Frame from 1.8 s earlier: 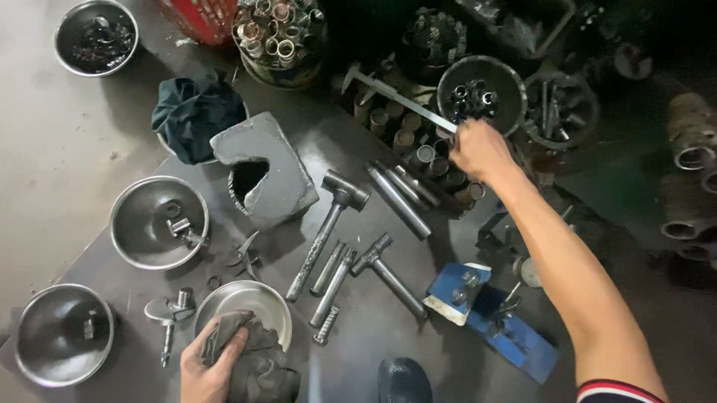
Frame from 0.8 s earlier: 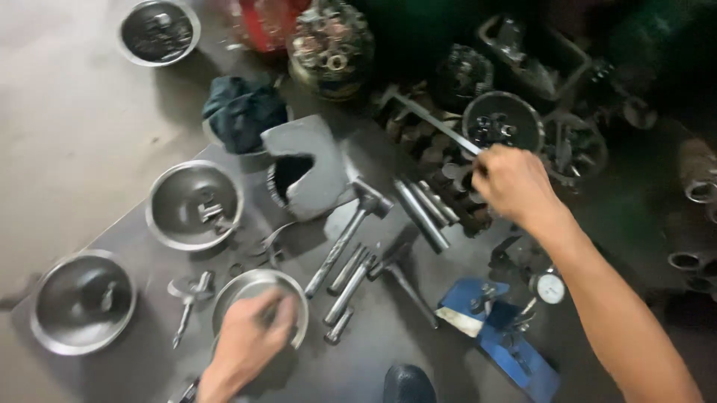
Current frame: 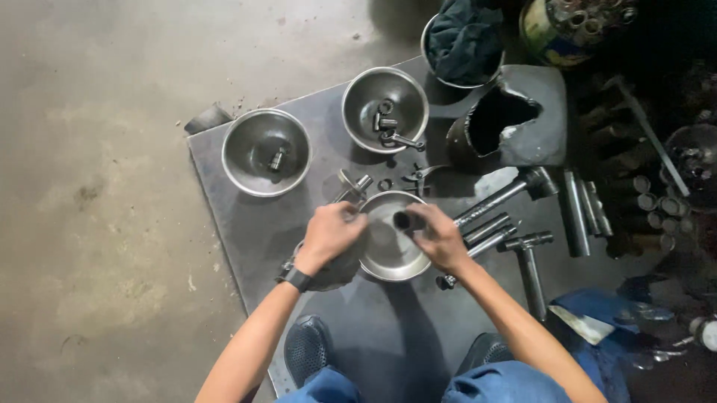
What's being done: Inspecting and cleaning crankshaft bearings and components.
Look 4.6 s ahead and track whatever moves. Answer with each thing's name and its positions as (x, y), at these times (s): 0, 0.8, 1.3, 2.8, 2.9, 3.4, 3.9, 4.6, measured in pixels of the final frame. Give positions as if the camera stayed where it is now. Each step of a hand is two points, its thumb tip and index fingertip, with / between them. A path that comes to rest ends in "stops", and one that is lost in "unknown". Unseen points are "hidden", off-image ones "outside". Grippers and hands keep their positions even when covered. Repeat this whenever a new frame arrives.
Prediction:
grey cloth rag: (334, 266) (331, 254) (332, 255) (481, 244) (475, 235) (392, 260) (420, 245) (633, 136)
short dark metal tube: (407, 221) (387, 232) (387, 232) outside hidden hidden hidden hidden
heavy cylindrical metal stand with notched plate: (510, 119) (510, 119) (510, 119) (510, 119) (510, 119) (520, 154) (535, 138) (601, 131)
left hand: (371, 223)/(359, 212) (323, 199)/(328, 204) (326, 200)/(330, 205) (499, 177)/(490, 185) (486, 167)/(478, 174) (364, 200)/(372, 202) (388, 178)/(400, 184) (633, 127)/(654, 89)
right hand: (409, 235)/(408, 207) (396, 248)/(386, 225) (401, 248)/(393, 224) (708, 242)/outside (648, 237)/(649, 225) (467, 138)/(471, 142) (581, 138)/(563, 127) (622, 167)/(589, 139)

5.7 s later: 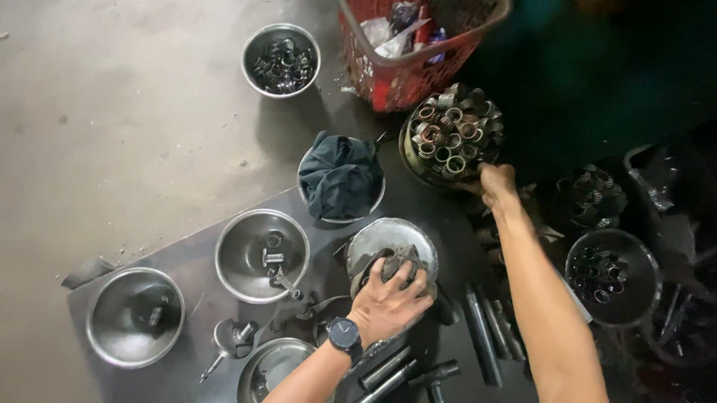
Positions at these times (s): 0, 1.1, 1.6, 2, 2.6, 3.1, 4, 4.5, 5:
grey cloth rag: (394, 269) (394, 265) (400, 261) (407, 257) (416, 249) (418, 242) (419, 249) (415, 260) (414, 260)
green-labelled tin full of bearing cages: (451, 135) (344, 166) (354, 162) stops
small silver bearing cage: hidden hidden hidden hidden hidden (465, 136) (521, 136) (544, 195) (548, 235)
left hand: (422, 305)/(425, 297) (420, 297)/(423, 289) (419, 296)/(429, 286) (422, 295)/(433, 278) (432, 288)/(441, 275) (433, 276)/(438, 269) (443, 288)/(446, 269) (427, 298)/(441, 274) (428, 295)/(439, 273)
right hand: (479, 164)/(476, 166) (391, 174)/(398, 179) (403, 176)/(402, 175) (447, 161)/(447, 152) (461, 138)/(468, 140) (462, 136)/(470, 133) (505, 146)/(543, 112) (526, 202)/(580, 178) (526, 246)/(602, 234)

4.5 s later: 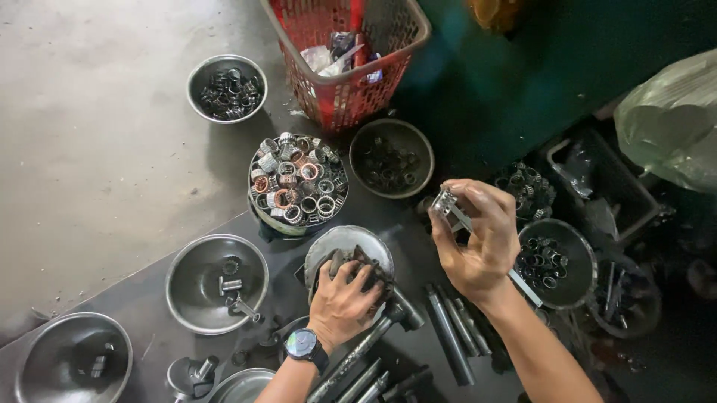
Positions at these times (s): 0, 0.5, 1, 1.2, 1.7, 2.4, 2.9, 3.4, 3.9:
grey cloth rag: (354, 272) (354, 273) (346, 286) (339, 292) (246, 274) stops
small silver bearing cage: (444, 204) (443, 243) outside outside outside outside (209, 393) stops
left hand: (370, 309)/(380, 284) (370, 305)/(378, 282) (365, 323)/(368, 270) (358, 337)/(358, 271) outside/(247, 378) outside outside/(207, 394) stops
right hand: (433, 211)/(466, 188) (432, 254)/(478, 241) outside outside outside (224, 393)/(206, 376) (231, 379)/(230, 377) (216, 396)/(212, 381) (222, 391)/(222, 378)

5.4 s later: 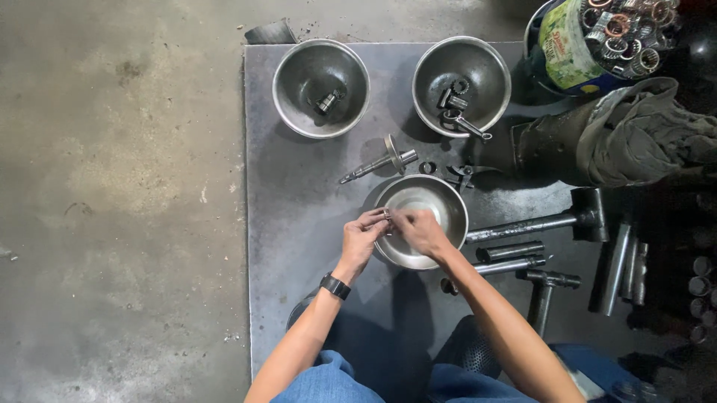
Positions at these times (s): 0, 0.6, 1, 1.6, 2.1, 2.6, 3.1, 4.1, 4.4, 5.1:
dark metal pliers: (466, 175) (466, 175) (466, 175) (466, 175) (466, 175) (466, 175) (466, 175) (459, 168) (469, 168) (468, 224)
right hand: (391, 214)/(392, 218) (395, 225)/(392, 221) (390, 209)/(388, 210) (398, 210)/(396, 210) (393, 213)/(392, 212) (387, 230)/(392, 216) (400, 215)/(400, 216) (456, 166)/(470, 156) (492, 170)/(483, 157) (452, 250)/(454, 237)

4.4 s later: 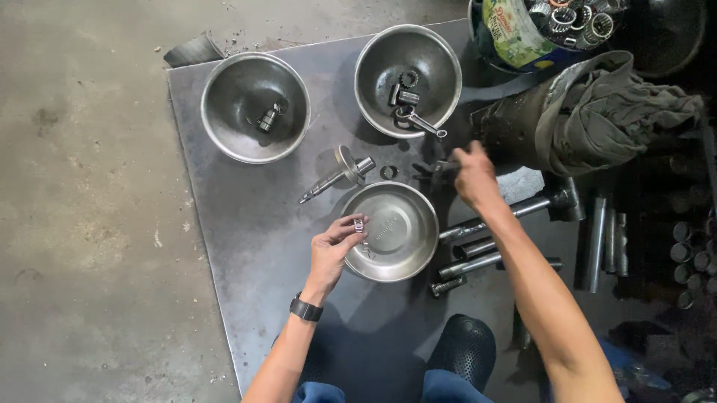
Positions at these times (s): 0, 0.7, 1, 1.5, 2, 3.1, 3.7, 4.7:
small silver bearing cage: (358, 225) (351, 226) (348, 231) (353, 233) (350, 230) (350, 231) (317, 231) (327, 227)
dark metal pliers: (441, 169) (438, 246) (400, 259) (379, 250) (377, 250) (375, 249) (426, 208) (434, 199)
left hand: (362, 237)/(365, 227) (351, 236)/(356, 226) (340, 234)/(350, 226) (351, 236)/(358, 231) (350, 233)/(353, 231) (349, 232)/(352, 234) (309, 228)/(319, 225) (325, 237)/(332, 226)
right hand: (464, 170)/(453, 157) (427, 267)/(428, 250) (379, 264)/(375, 257) (382, 253)/(390, 247) (379, 251)/(394, 254) (379, 250)/(392, 246) (427, 214)/(439, 209) (354, 239)/(353, 236)

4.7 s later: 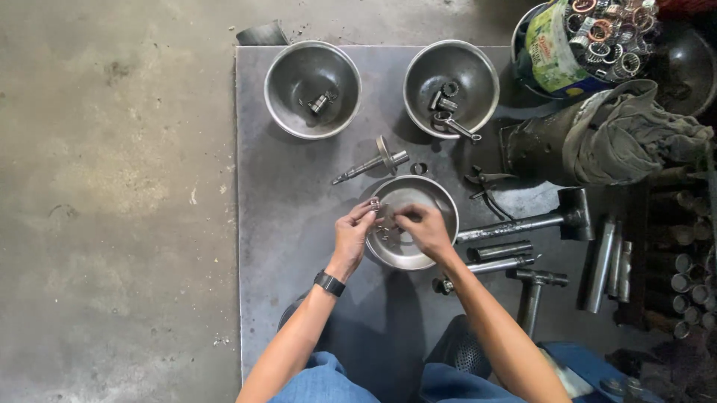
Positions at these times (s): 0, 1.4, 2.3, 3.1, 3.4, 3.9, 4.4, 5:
small silver bearing cage: (374, 204) (387, 211) (373, 211) (366, 207) (368, 210) (379, 210) (356, 212) (378, 212)
left hand: (372, 212)/(378, 203) (383, 220)/(387, 211) (373, 218)/(375, 207) (367, 215)/(369, 205) (370, 218)/(372, 210) (381, 223)/(383, 212) (358, 220)/(360, 213) (379, 223)/(382, 213)
right hand: (398, 218)/(396, 216) (395, 216)/(395, 198) (401, 212)/(403, 205) (391, 225)/(396, 215) (395, 218)/(400, 214) (384, 216)/(385, 212) (382, 222)/(389, 216) (384, 213)/(383, 211)

